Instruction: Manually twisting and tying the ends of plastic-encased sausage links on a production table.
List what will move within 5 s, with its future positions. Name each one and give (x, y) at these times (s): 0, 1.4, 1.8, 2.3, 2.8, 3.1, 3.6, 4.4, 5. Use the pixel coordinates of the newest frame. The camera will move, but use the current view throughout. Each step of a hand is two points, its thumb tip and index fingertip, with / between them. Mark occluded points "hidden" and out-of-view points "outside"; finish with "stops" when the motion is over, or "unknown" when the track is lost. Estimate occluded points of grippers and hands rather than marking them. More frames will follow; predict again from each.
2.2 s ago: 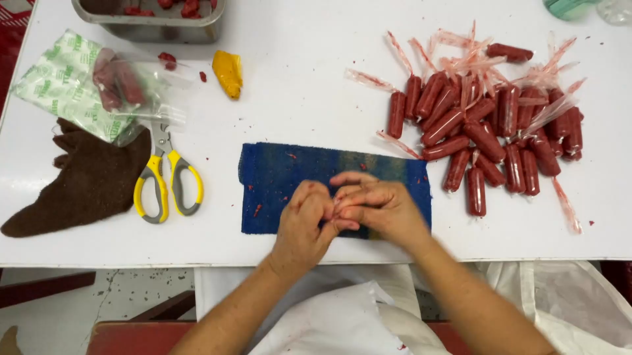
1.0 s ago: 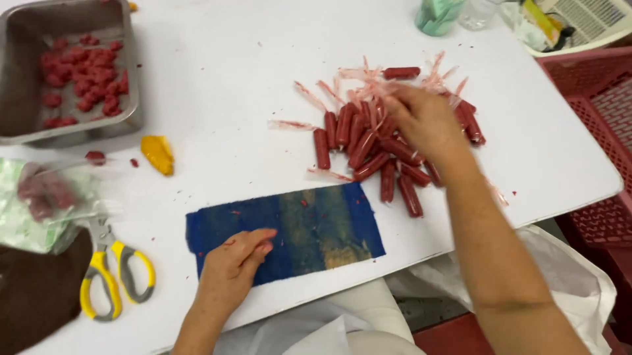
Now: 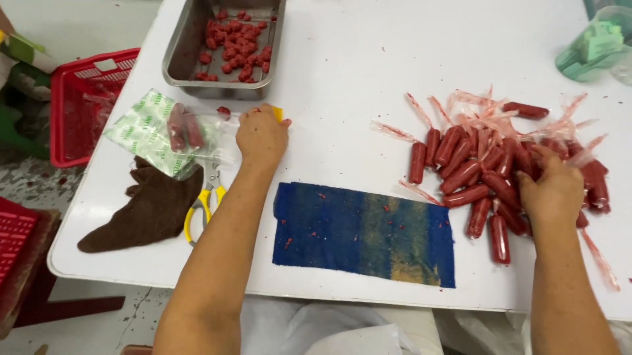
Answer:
yellow wrapped lump: (276, 114) (395, 253) (257, 147) (266, 138) stops
pile of tied sausages: (499, 173) (499, 173) (499, 173) (499, 173) (499, 173) (520, 176) (570, 149) (577, 147) (577, 147)
plastic-encased red sausage: (526, 163) (421, 224) (423, 235) (402, 249) (536, 156) (511, 180) (558, 148) (573, 146) (562, 142)
left hand: (288, 120)/(264, 112) (413, 256)/(412, 233) (286, 157)/(263, 134) (369, 259)/(373, 261) (415, 222)/(400, 165) (444, 223)/(450, 147) (543, 189)/(536, 115) (341, 232)/(332, 198) (335, 234)/(326, 208)
right hand: (521, 173)/(536, 148) (413, 227)/(401, 204) (429, 215)/(411, 192) (405, 242)/(388, 231) (471, 190)/(509, 139) (493, 270)/(539, 210) (533, 212)/(567, 168) (444, 255)/(436, 237) (571, 149)/(573, 141)

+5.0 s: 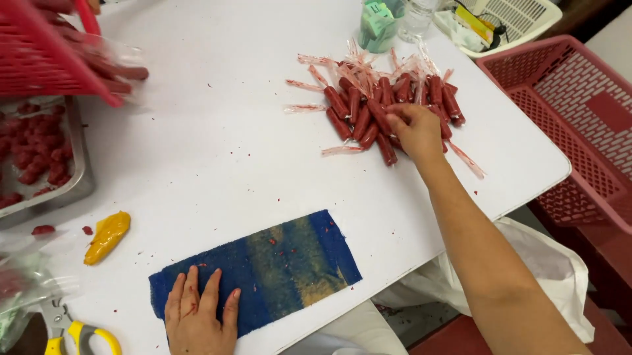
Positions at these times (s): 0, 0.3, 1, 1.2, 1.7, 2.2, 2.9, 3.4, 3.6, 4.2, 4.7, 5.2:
plastic-encased red sausage: (379, 115) (378, 105) (316, 261) (320, 280) outside (265, 305) (317, 241) (380, 102) stops
plastic-encased red sausage: hidden hidden hidden hidden hidden hidden hidden hidden hidden (168, 145) (278, 279) (260, 296)
left hand: (235, 293)/(216, 271) (233, 294)/(213, 273) (311, 288)/(329, 295) (326, 318)/(330, 331) (307, 346)/(304, 351) (294, 293)/(300, 302) (312, 263)/(311, 283) (318, 258)/(316, 233) (251, 236)/(252, 218) (171, 132)/(160, 118) (291, 282)/(291, 290) (284, 297)/(255, 316)
right hand: (390, 117)/(389, 109) (375, 119)/(381, 108) (317, 281)/(305, 282) (325, 312)/(313, 307) outside (285, 286)/(284, 280) (322, 257)/(315, 242) (387, 140)/(391, 139) (311, 240)/(304, 234) (268, 264)/(263, 264) (353, 177)/(325, 170) (300, 271)/(281, 281)

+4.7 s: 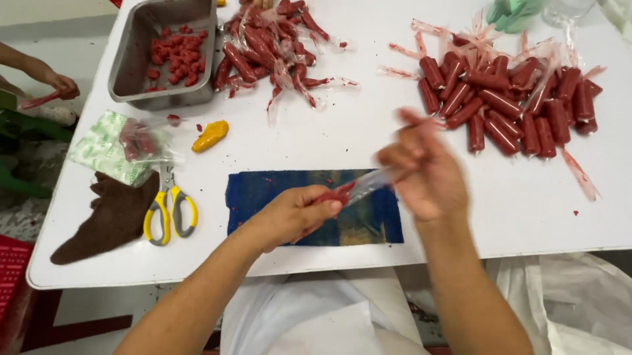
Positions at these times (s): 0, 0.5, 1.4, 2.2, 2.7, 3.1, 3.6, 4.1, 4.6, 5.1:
plastic-encased red sausage: (329, 200) (320, 211) (280, 201) (188, 121) (335, 211) (333, 267) (326, 219) (330, 197) (349, 219) (426, 106)
left hand: (339, 206)/(336, 215) (329, 216)/(301, 220) (261, 197)/(269, 147) (182, 127)/(197, 129) (157, 195)/(216, 176) (267, 246)/(286, 247) (293, 201)/(293, 195) (323, 219)/(302, 187) (308, 169)/(308, 166) (254, 42)/(251, 53)
right hand: (429, 124)/(403, 110) (349, 197)/(331, 200) (268, 179)/(256, 180) (162, 118)/(152, 126) (301, 198)/(300, 204) (303, 239)/(310, 251) (309, 200)/(308, 215) (308, 194)/(311, 186) (322, 182)/(320, 198) (356, 139)/(352, 113)

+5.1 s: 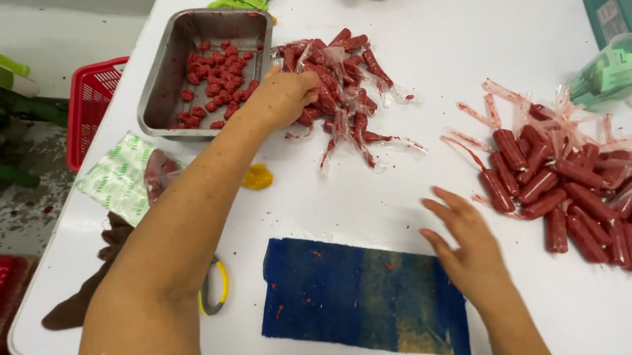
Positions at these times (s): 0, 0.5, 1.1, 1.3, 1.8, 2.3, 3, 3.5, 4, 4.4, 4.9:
plastic-encased red sausage: (308, 91) (310, 130) (297, 290) (271, 306) (263, 321) (230, 316) (168, 227) (336, 330) outside (332, 304) (372, 341)
plastic-encased red sausage: hidden (305, 149) (312, 225) stops
left hand: (312, 90)/(307, 102) (331, 124)/(328, 128) (311, 290)/(297, 290) (296, 301)/(269, 311) (302, 324)/(267, 320) (267, 329)/(278, 246) (205, 230)/(219, 218) outside/(237, 308) outside (358, 303)/(368, 319) outside/(362, 323)
right hand: (425, 232)/(425, 202) (379, 268)/(380, 230) (290, 354)/(289, 247) (404, 268)/(355, 229) (310, 289)/(307, 305) (287, 284)/(296, 287) (206, 231)/(189, 235) (325, 305)/(335, 318) outside (361, 319)/(358, 321) (370, 337)/(359, 348)

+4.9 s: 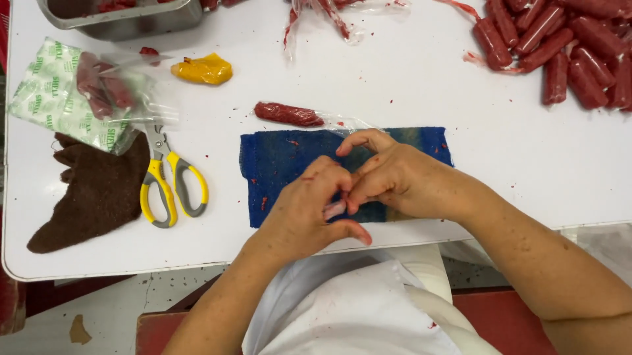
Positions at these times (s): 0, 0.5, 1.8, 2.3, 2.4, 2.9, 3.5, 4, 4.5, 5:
plastic-encased red sausage: (354, 195) (370, 184) (492, 40) stops
plastic-encased red sausage: (287, 114) (287, 114) (351, 136) (345, 183) (346, 189) (321, 265) (352, 200) (360, 194) (354, 208) (343, 179)
left hand: (373, 236)/(347, 191) (358, 174)/(364, 171) (365, 44)/(371, 60) (322, 237)/(345, 248) (329, 242)/(330, 260) (354, 245)/(352, 244) (304, 181)/(314, 209) (194, 261)/(197, 239) (324, 285)/(325, 293) (357, 225)/(364, 225)
right hand: (357, 203)/(345, 213) (348, 186)/(371, 162) (357, 102)/(339, 121) (329, 241)/(327, 236) (347, 235)/(327, 233) (363, 249)/(370, 252) (382, 230)/(375, 242) (356, 229)/(340, 232) (363, 262)/(355, 263) (369, 194)/(363, 198)

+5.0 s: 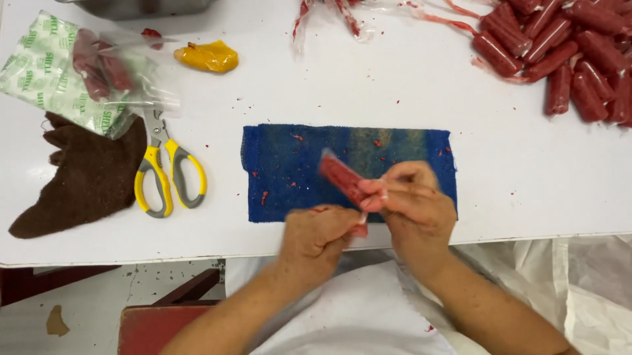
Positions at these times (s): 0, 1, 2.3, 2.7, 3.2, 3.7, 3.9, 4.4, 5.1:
plastic-encased red sausage: (344, 179) (366, 205) (364, 216) (491, 131) (538, 37) stops
plastic-encased red sausage: hidden hidden outside outside outside (371, 133) (343, 143) (281, 165) (158, 132)
left hand: (356, 227)/(364, 227) (368, 205)/(347, 192) (366, 246)/(354, 221) outside outside (366, 153)/(341, 159) (357, 158)/(347, 169) (310, 179)/(304, 179) (200, 145)/(209, 144)
right hand: (370, 196)/(364, 200) (363, 215)/(350, 201) (356, 205)/(338, 191) (497, 92)/(474, 86) (415, 148)/(412, 109) (526, 58)/(549, 25) (372, 151)/(359, 129) (303, 155)/(315, 151) outside

